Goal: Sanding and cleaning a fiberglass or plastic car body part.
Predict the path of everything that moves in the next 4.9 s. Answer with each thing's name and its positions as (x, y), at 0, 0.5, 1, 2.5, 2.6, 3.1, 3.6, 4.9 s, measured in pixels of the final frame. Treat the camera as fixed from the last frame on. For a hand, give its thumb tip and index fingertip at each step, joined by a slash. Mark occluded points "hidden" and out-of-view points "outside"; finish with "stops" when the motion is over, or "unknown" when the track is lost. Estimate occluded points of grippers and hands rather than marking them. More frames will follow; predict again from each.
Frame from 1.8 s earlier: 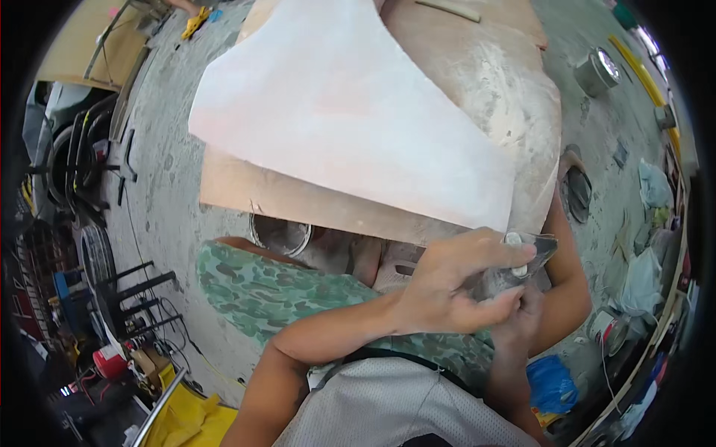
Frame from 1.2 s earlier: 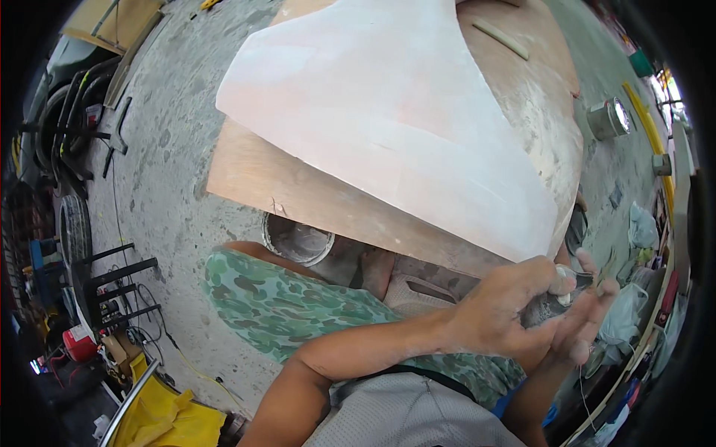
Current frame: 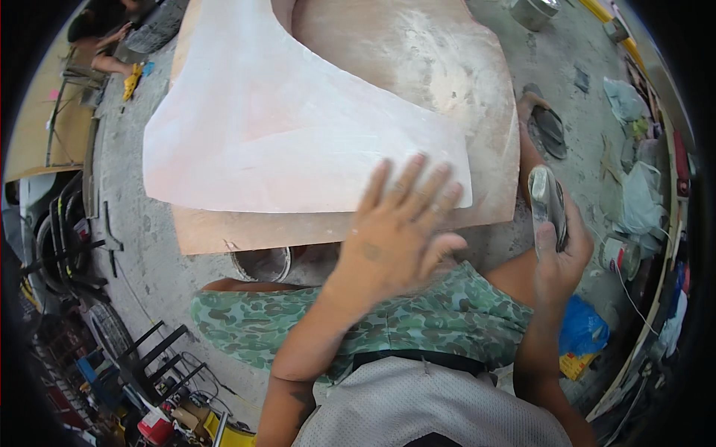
sandpaper-wrapped sanding stick: (546, 212) (520, 211) (492, 199) (435, 195) (395, 130) (336, 99) (328, 112) (340, 77)
white car fender panel: (274, 123) (274, 123) (298, 145) (308, 141) (306, 140) (300, 132) (295, 131) (286, 115)
left hand: (463, 248)/(458, 185) (300, 118)/(287, 80) (145, 125)/(144, 138) (147, 135)/(144, 146) (149, 132)/(146, 145) (154, 136)/(149, 149) (156, 141)/(149, 152) (152, 144)/(150, 160)
right hand: (542, 218)/(555, 188) (517, 221)/(527, 186) (498, 201)/(474, 171) (445, 202)/(405, 179) (406, 140)/(355, 115) (348, 116)/(297, 99) (342, 125)/(292, 108) (341, 80)/(314, 59)

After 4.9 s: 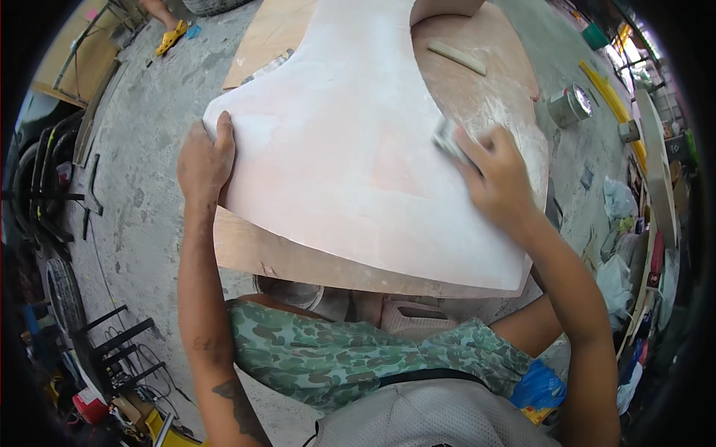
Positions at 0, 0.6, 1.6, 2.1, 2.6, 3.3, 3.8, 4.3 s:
sandpaper-wrapped sanding stick: (468, 154) (444, 90) (430, 97) (457, 148) (462, 173) (415, 53) (405, 33) (417, 33)
left hand: (223, 116)/(204, 132) (232, 106)/(211, 121) (231, 117)/(210, 128) (218, 116)/(199, 129) (226, 118)/(207, 136) (239, 110)/(218, 126) (235, 111)/(217, 128) (233, 120)/(217, 134)
right hand: (464, 155)/(455, 128) (438, 88)/(427, 67) (427, 99)/(422, 81) (455, 155)/(451, 134) (462, 180)/(453, 154) (408, 63)/(408, 51) (399, 37)/(397, 25) (405, 35)/(403, 25)

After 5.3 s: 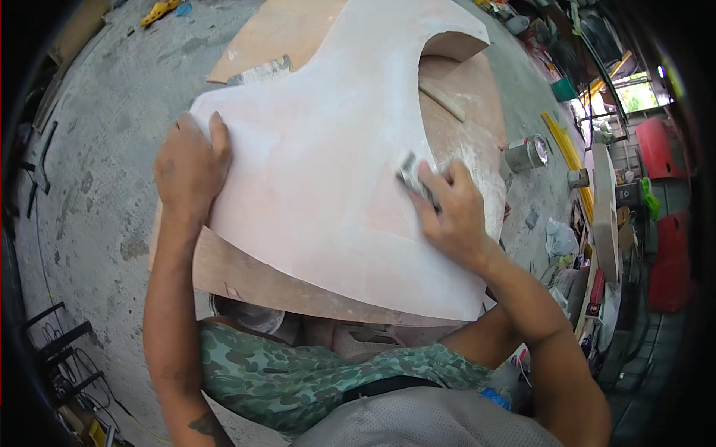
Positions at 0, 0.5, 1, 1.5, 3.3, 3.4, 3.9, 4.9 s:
sandpaper-wrapped sanding stick: (430, 193) (435, 213) (431, 213) (388, 165) (358, 122) (352, 115) (291, 80) (484, 269)
white car fender panel: (330, 168) (330, 177) (331, 175) (333, 183) (324, 182) (321, 179) (329, 180) (427, 231)
left hand: (214, 116)/(189, 129) (209, 118)/(180, 129) (215, 113)/(186, 125) (216, 110)/(188, 125) (192, 114)/(195, 118) (191, 120)/(194, 122) (194, 120)/(196, 123) (468, 332)/(479, 290)
right hand: (419, 192)/(415, 164) (431, 220)/(431, 193) (430, 224)/(426, 194) (386, 175)/(377, 152) (360, 157)/(338, 132) (339, 133)/(322, 110) (260, 80)/(259, 66) (506, 264)/(499, 253)

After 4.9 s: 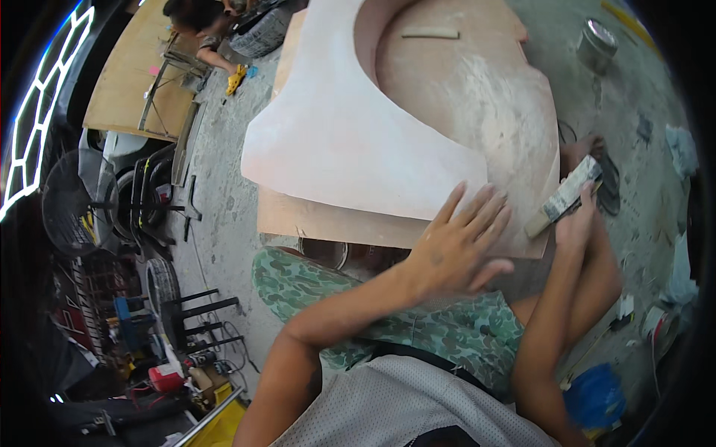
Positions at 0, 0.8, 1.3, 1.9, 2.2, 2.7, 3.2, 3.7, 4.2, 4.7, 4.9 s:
sandpaper-wrapped sanding stick: (565, 196) (560, 202) (560, 199) (563, 201) (560, 200) (554, 199) (499, 192) (463, 215) (455, 218) (445, 180) (473, 210)
white car fender panel: (336, 140) (336, 140) (336, 140) (336, 140) (336, 140) (336, 140) (336, 140) (336, 140) (327, 174) (336, 183) (331, 185)
left hand: (501, 261)/(499, 201) (502, 260)/(485, 199) (373, 194)/(334, 169) (438, 205)/(407, 163) (476, 192)/(446, 145) (400, 117)/(391, 111) (380, 135)/(372, 136) (321, 133)/(315, 111) (320, 82)/(303, 70) (323, 79)/(306, 68) (316, 78)/(300, 67)
right hand: (588, 182)/(581, 172) (587, 183)/(580, 176) (584, 179)/(578, 173) (589, 182)/(584, 176) (585, 182)/(578, 174) (569, 178)/(562, 170) (498, 183)/(492, 169) (459, 202)/(453, 183) (423, 183)/(439, 197) (399, 152)/(414, 166) (414, 169)/(427, 174)

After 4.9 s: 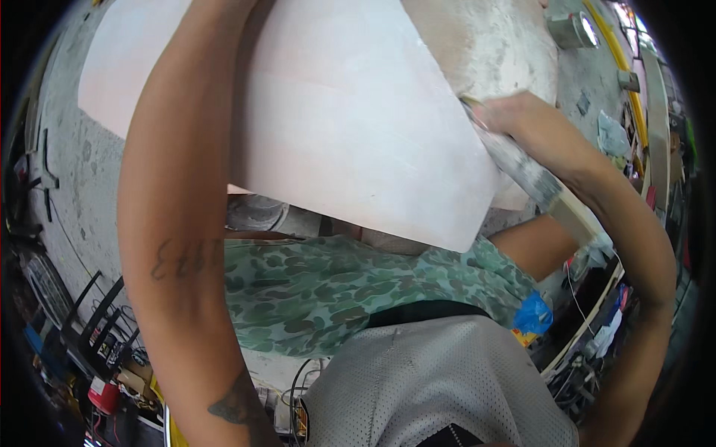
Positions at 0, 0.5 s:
sandpaper-wrapped sanding stick: (528, 175) (441, 92)
white car fender panel: (308, 95) (328, 84)
right hand: (454, 96)/(448, 101) (401, 30)/(386, 58)

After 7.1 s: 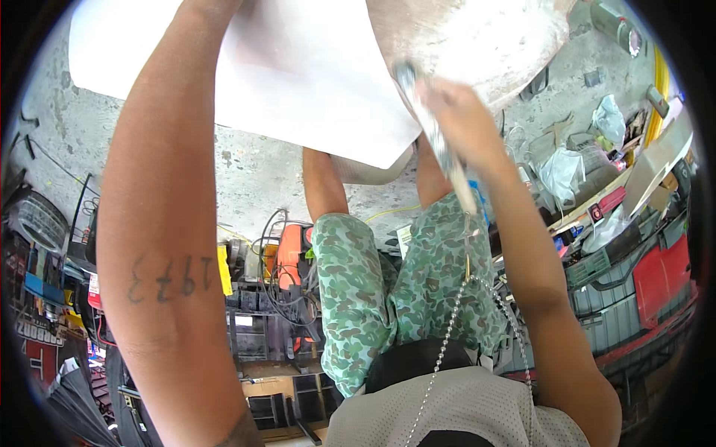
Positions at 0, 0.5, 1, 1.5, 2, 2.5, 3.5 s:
sandpaper-wrapped sanding stick: (434, 134) (464, 151) (492, 207) (489, 208) (514, 194) (461, 159) (467, 170)
white car fender panel: hidden (296, 44) outside stops
right hand: (419, 79)/(417, 98) (464, 113)/(456, 114) (501, 186)/(495, 186) (502, 187)/(496, 179) (527, 169)/(520, 167) (466, 129)/(466, 112) (476, 139)/(461, 132)

